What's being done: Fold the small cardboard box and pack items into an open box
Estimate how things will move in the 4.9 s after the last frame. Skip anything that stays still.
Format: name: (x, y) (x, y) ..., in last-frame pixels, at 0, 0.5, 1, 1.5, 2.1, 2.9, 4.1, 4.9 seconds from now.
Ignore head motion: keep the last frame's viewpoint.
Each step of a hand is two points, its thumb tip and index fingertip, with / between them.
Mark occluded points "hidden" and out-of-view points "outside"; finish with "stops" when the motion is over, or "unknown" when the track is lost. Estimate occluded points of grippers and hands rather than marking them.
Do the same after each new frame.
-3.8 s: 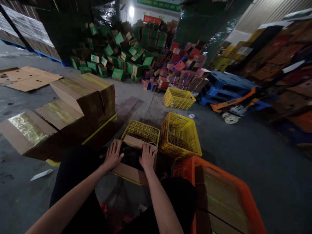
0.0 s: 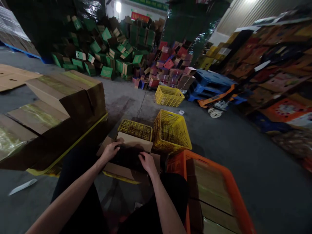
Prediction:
plastic-wrapped green and black packet: hidden hidden (141, 155) (134, 152) (134, 152) (134, 150) (133, 152) (134, 154)
left hand: (118, 148)/(122, 144) (120, 150)/(124, 147) (128, 151)/(130, 146) (127, 149)/(127, 147) (126, 150)/(124, 150) (125, 150)/(128, 144) (127, 153)/(128, 147) (129, 157)/(132, 148)
right hand: (141, 155)/(139, 153) (141, 159)/(138, 156) (150, 155)/(148, 152) (142, 154)/(142, 151) (146, 151)/(141, 150) (142, 155)/(142, 149) (143, 154)/(145, 151) (138, 158)/(140, 149)

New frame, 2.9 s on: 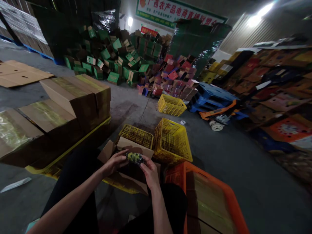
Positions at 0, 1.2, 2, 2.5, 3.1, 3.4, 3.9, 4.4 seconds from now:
left hand: (126, 157)/(129, 150) (128, 160)/(128, 153) (129, 163)/(132, 154) (129, 163)/(131, 156) (129, 158)/(131, 156) (128, 161)/(130, 155) (129, 165)/(131, 156) (129, 162)/(130, 150)

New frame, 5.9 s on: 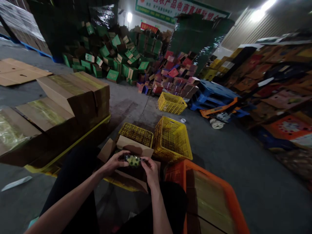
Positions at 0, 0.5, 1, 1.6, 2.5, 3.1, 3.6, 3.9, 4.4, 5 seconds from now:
right hand: (142, 160)/(141, 158) (142, 161)/(141, 159) (139, 163)/(138, 157) (137, 165)/(138, 156) (138, 164)/(139, 156) (137, 164)/(139, 153) (138, 163)/(137, 157) (137, 163)/(137, 157) stops

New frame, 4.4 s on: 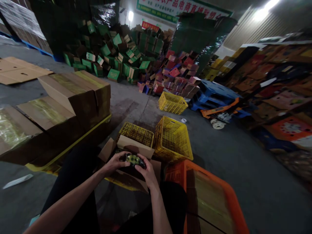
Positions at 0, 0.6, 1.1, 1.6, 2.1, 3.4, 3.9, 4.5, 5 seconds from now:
left hand: (130, 164)/(132, 154) (129, 167)/(132, 155) (130, 165)/(132, 152) (130, 166)/(131, 153) (131, 166)/(132, 154) (129, 163)/(130, 150) (126, 153)/(126, 148) stops
right hand: (136, 165)/(138, 154) (136, 165)/(136, 159) (135, 167)/(138, 157) (135, 167)/(137, 158) stops

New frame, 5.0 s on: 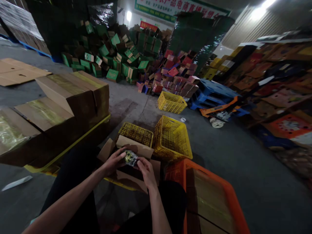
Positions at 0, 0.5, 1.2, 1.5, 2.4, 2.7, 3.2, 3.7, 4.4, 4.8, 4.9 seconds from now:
plastic-wrapped green and black packet: (131, 158) (129, 167) (132, 158) (132, 159) (133, 158) (132, 158) (131, 157) (130, 157) (131, 156) (131, 159) (131, 159)
left hand: (125, 153)/(127, 148) (127, 158)/(131, 151) (123, 149)/(129, 149) (127, 157)/(130, 154) (128, 157)/(129, 155) (128, 157)/(128, 155) (127, 157)/(128, 151) (129, 161)/(130, 151) (128, 160)/(131, 155) (129, 163)/(131, 154) (129, 163)/(131, 154)
right hand: (138, 161)/(135, 159) (131, 169)/(130, 157) (136, 164)/(136, 159) (135, 164)/(135, 157) (139, 161)/(140, 160) (140, 161)/(140, 161) (141, 160)/(139, 157) (139, 161)/(140, 160) (140, 160)/(140, 157) (137, 162)/(137, 154) (136, 162)/(136, 156)

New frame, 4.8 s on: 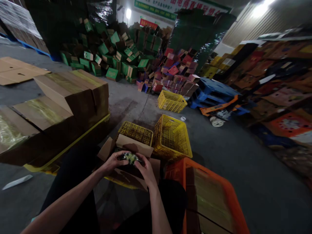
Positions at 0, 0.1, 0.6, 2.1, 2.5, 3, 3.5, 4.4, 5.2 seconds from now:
left hand: (128, 162)/(131, 153) (128, 162)/(131, 153) (127, 156)/(130, 150) (124, 154)/(125, 146) (123, 154)/(124, 146) (124, 153)/(125, 147) (127, 154)/(130, 152) (126, 154)/(127, 151) (126, 153)/(124, 156)
right hand: (136, 161)/(136, 154) (136, 161)/(136, 155) (135, 163)/(136, 155) (143, 165)/(139, 165) (130, 166)/(127, 162) (135, 160)/(134, 162) (142, 159)/(140, 163) (139, 158)/(139, 151) (139, 159)/(140, 152)

